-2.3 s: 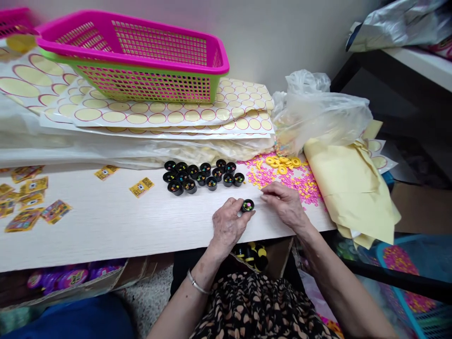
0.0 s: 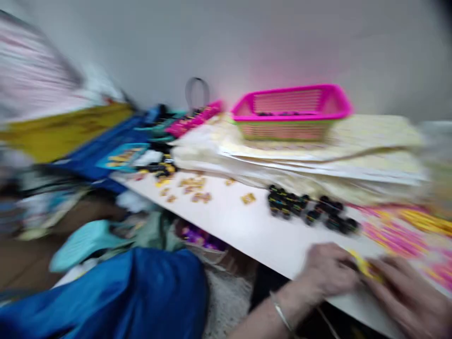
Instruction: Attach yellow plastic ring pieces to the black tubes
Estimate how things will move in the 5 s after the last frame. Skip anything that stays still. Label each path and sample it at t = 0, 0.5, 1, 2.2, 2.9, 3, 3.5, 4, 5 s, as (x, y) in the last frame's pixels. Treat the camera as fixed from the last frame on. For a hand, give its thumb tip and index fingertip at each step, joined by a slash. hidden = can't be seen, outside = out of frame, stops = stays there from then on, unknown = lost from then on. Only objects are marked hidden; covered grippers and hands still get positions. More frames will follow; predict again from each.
black tube: hidden hidden (345, 265) outside hidden hidden hidden hidden hidden
black tube: (350, 226) (350, 226) (350, 226) (350, 226) (350, 226) (350, 226) (348, 215) (362, 246) (365, 260)
yellow plastic ring piece: hidden hidden (345, 256) outside outside outside hidden hidden hidden

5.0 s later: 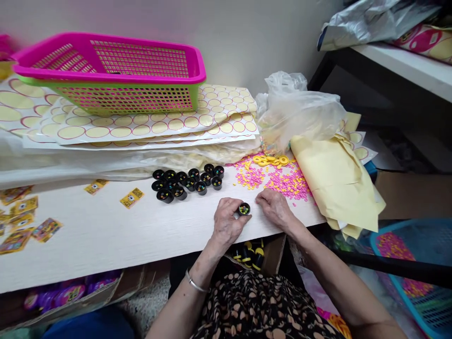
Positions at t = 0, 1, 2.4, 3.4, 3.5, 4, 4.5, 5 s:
black tube: (244, 209) (243, 211) (244, 209) (242, 212) (243, 211) (246, 211) (246, 216) (245, 218)
yellow plastic ring piece: hidden hidden (260, 205) (243, 211) (245, 210) stops
left hand: (250, 215)/(246, 207) (246, 213)/(247, 214) (250, 217)/(245, 206) (241, 214)/(246, 206) (242, 208)/(247, 207) (247, 204)/(250, 211) stops
right hand: (258, 200)/(256, 204) (247, 211)/(242, 215) (261, 199)/(258, 204) (245, 216)/(241, 214) (243, 216)/(240, 213) (243, 214)/(243, 205) (248, 203)/(244, 205) (246, 200)/(246, 207)

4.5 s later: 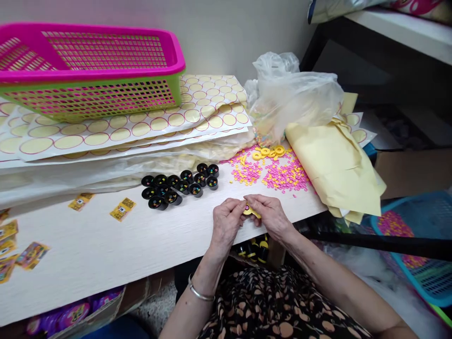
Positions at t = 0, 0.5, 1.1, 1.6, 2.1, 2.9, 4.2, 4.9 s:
black tube: (246, 214) (247, 213) (247, 217) (269, 250) (264, 254) (259, 259) hidden hidden
black tube: (174, 197) (174, 197) (174, 197) (174, 197) (174, 197) (174, 197) (237, 204) (240, 203)
yellow plastic ring piece: (248, 210) (249, 210) (248, 212) (270, 246) (274, 250) (267, 267) hidden hidden
left hand: (247, 202)/(249, 210) (247, 201)/(249, 208) (261, 221)/(255, 210) (273, 245)/(277, 240) (275, 253)/(279, 248) (241, 254)/(246, 241) (244, 209)/(239, 200) (246, 209)/(241, 202)
right hand: (248, 202)/(243, 205) (246, 200)/(246, 206) (265, 203)/(256, 206) (281, 270)/(260, 226) (268, 267)/(257, 238) (264, 278)/(247, 251) (256, 189)/(252, 191) (252, 194)/(248, 197)

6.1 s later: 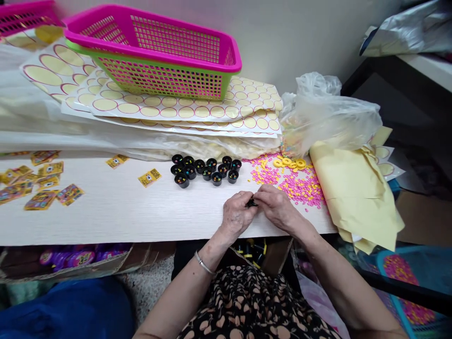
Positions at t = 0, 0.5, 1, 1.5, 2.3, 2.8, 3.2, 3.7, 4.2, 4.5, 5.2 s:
black tube: (251, 202) (253, 199) (252, 198) (250, 200) (254, 201) (257, 204) (256, 201) (257, 204) (256, 203) (258, 223) hidden
yellow plastic ring piece: hidden hidden hidden (258, 196) (260, 196) (263, 198) (261, 197) (257, 201) (257, 198) (260, 217) (289, 256)
left hand: (256, 206)/(257, 202) (257, 205)/(255, 194) (256, 205)/(255, 195) (256, 205)/(256, 201) (258, 193)/(260, 198) (261, 192)/(258, 200) (261, 189)/(257, 199) (260, 190)/(256, 200) (267, 209)/(262, 200) (271, 230)/(266, 215) (285, 258)/(291, 256)
right hand: (259, 200)/(253, 206) (286, 179)/(282, 177) (280, 163)/(273, 159) (260, 202)/(255, 188) (260, 198)/(265, 187) (256, 199)/(258, 201) (256, 196)/(259, 201) (260, 189)/(258, 200) (262, 191)/(257, 200) (283, 223)/(268, 213) (288, 273)/(280, 234)

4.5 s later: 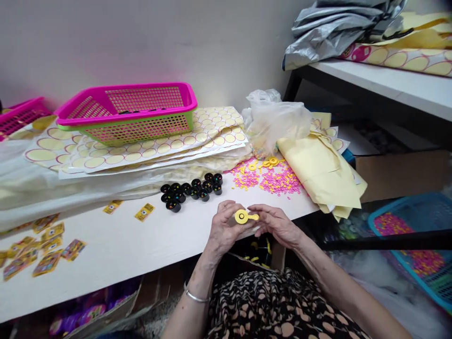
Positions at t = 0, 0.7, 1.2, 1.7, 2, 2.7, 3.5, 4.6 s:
black tube: (241, 221) hidden hidden (255, 239) (257, 233) (254, 239) (261, 247) hidden
yellow plastic ring piece: (242, 217) (270, 241) (260, 238) (260, 243) (261, 242) (257, 249) (267, 255) hidden
left hand: (254, 224)/(248, 214) (269, 244)/(274, 240) (267, 243)/(265, 237) (264, 245)/(263, 231) (262, 245)/(253, 222) (265, 251)/(257, 230) (254, 246)/(246, 221) (225, 192)/(223, 186)
right hand: (258, 214)/(249, 211) (268, 253)/(258, 224) (262, 250)/(252, 226) (259, 258)/(250, 225) (260, 255)/(255, 222) (257, 255)/(253, 232) (262, 254)/(253, 242) (236, 188)/(234, 191)

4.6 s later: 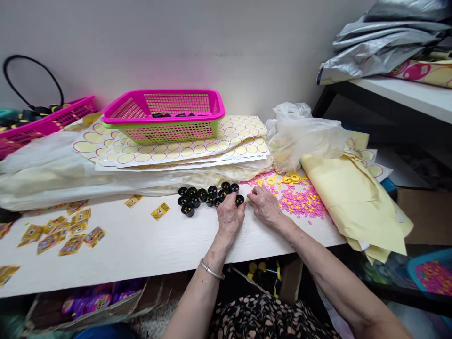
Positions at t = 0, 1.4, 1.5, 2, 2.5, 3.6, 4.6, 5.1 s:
black tube: (239, 200) (248, 218) (248, 219) (249, 218) stops
left hand: (242, 203)/(240, 196) (255, 222)/(250, 211) (255, 222)/(250, 212) (256, 224)/(253, 216) (252, 226)/(255, 220) (257, 225)/(253, 218) (252, 225)/(254, 219) (249, 213)/(252, 214)
right hand: (253, 201)/(250, 203) (281, 239)/(271, 233) (281, 238)/(272, 233) (273, 228)/(268, 230) (254, 217)/(248, 221) (270, 199)/(267, 199) (254, 221)/(249, 216) (251, 222)/(248, 218)

